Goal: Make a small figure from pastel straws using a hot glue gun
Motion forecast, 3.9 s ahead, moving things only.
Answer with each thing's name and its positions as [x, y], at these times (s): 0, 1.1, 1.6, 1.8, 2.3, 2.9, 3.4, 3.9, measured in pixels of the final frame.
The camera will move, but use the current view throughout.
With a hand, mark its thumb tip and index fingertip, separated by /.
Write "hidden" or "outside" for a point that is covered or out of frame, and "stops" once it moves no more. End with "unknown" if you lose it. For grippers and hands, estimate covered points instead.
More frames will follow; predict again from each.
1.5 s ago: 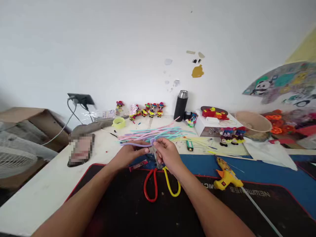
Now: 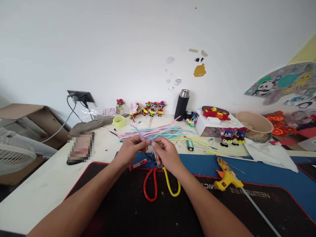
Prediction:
lavender pipe-cleaner straw: [150, 143] [150, 143] [146, 149] [146, 150] [149, 145] [150, 144] [147, 149] [152, 142]
left hand: [151, 142]/[147, 146] [152, 143]/[149, 149] [147, 150]/[143, 152] [148, 151]/[144, 153] [152, 144]/[146, 148] [151, 145]/[148, 150] [148, 155]/[143, 154] [155, 142]/[152, 146]
right hand: [151, 143]/[153, 146] [152, 143]/[154, 146] [146, 151]/[150, 153] [145, 152]/[149, 154] [149, 144]/[151, 146] [150, 145]/[152, 147] [147, 152]/[149, 153] [152, 143]/[155, 146]

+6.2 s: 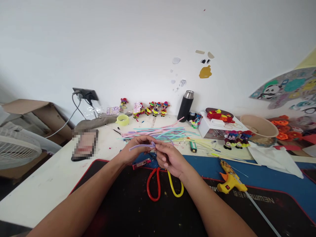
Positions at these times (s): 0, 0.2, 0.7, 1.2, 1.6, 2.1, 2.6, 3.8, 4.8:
lavender pipe-cleaner straw: [152, 144] [152, 144] [157, 150] [156, 149] [153, 147] [152, 145] [152, 144] [150, 140] [139, 130]
left hand: [155, 147]/[156, 143] [155, 146]/[155, 145] [153, 144]/[158, 144] [155, 145]/[156, 146] [155, 148]/[156, 146] [154, 145]/[152, 147] [154, 142]/[149, 145] [150, 138]/[147, 140] [138, 128]/[136, 130]
right hand: [155, 145]/[153, 146] [155, 144]/[154, 151] [156, 142]/[155, 149] [152, 147]/[156, 152] [151, 149]/[155, 155] [151, 146]/[153, 152] [152, 146]/[154, 151] [158, 140]/[158, 147] [156, 141]/[156, 149]

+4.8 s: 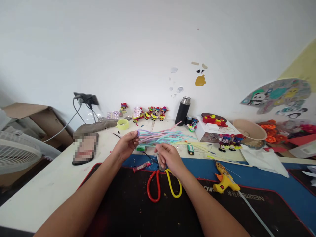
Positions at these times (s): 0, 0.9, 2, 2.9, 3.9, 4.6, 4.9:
lavender pipe-cleaner straw: [139, 134] [143, 138] [145, 140] [136, 135] [145, 139] [148, 142] [149, 142]
yellow hot glue gun: [226, 180] [222, 182] [223, 183] [179, 178] [166, 149] [168, 149] [168, 149]
left hand: [138, 132]/[136, 134] [144, 138]/[142, 139] [147, 140]/[145, 142] [139, 133]/[135, 134] [145, 138]/[142, 140] [150, 141]/[147, 142] [150, 141]/[147, 143]
right hand: [156, 144]/[155, 152] [221, 176]/[224, 189] [218, 182]/[219, 195] [178, 171]/[168, 180] [163, 147]/[157, 156] [163, 147]/[158, 158] [163, 147]/[159, 158]

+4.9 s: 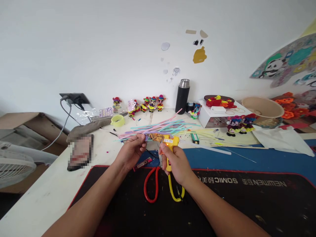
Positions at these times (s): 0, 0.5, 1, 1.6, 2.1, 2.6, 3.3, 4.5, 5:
yellow hot glue gun: [168, 144] [168, 144] [168, 144] [169, 143] [170, 144] [171, 143] [170, 144] [169, 144] [175, 143]
left hand: [147, 136]/[145, 138] [147, 136]/[144, 138] [148, 136]/[144, 139] [147, 136]/[144, 139] [148, 136]/[145, 138] [148, 136]/[145, 138] [148, 136]/[145, 138] [144, 135]/[141, 132] [144, 135]/[142, 133]
right hand: [162, 142]/[160, 154] [161, 142]/[160, 155] [161, 142]/[161, 156] [161, 142]/[161, 155] [162, 141]/[161, 155] [162, 142]/[162, 155] [161, 143]/[161, 157] [160, 142]/[160, 154] [170, 139]/[167, 150]

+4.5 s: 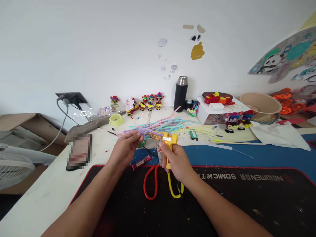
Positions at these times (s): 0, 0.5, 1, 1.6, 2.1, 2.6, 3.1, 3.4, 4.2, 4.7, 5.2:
lavender pipe-cleaner straw: [142, 132] [141, 132] [140, 131] [145, 135] [153, 142] [154, 143] [152, 142] [151, 141] [152, 142] [154, 143] [156, 145]
yellow hot glue gun: [166, 142] [173, 141] [197, 155] [180, 169] [171, 173] stops
left hand: [143, 134]/[139, 131] [143, 133]/[140, 132] [142, 133]/[140, 131] [148, 137]/[147, 136] [154, 143]/[153, 140] [156, 144]/[154, 141] [152, 141]/[150, 143] [152, 140]/[150, 142] [153, 141]/[151, 144] [153, 145]/[154, 142] [158, 155]/[157, 148]
right hand: [159, 140]/[159, 153] [168, 137]/[166, 148] [192, 156]/[195, 151] [187, 150]/[186, 152] [159, 142]/[161, 145] [160, 143]/[163, 148] [159, 142]/[162, 149] [157, 145]/[161, 151] [150, 143]/[152, 149] [155, 144]/[158, 149] [158, 147]/[162, 153]

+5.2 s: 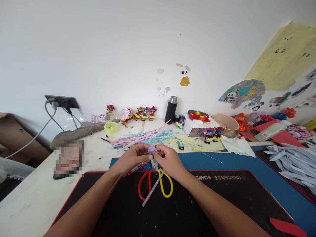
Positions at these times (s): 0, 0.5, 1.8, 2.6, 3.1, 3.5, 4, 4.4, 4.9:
left hand: [156, 157]/[154, 153] [153, 150]/[150, 153] [150, 147]/[148, 151] [149, 145]/[147, 149] [149, 146]/[147, 149] [148, 146]/[146, 148] [149, 146]/[147, 149] [148, 145]/[145, 146] [150, 147]/[148, 148]
right hand: [153, 153]/[156, 158] [151, 153]/[155, 158] [149, 151]/[150, 157] [148, 153]/[151, 160] [147, 153]/[149, 160] [145, 154]/[148, 161] [143, 157]/[152, 165] [141, 160]/[149, 167] [152, 149]/[152, 151]

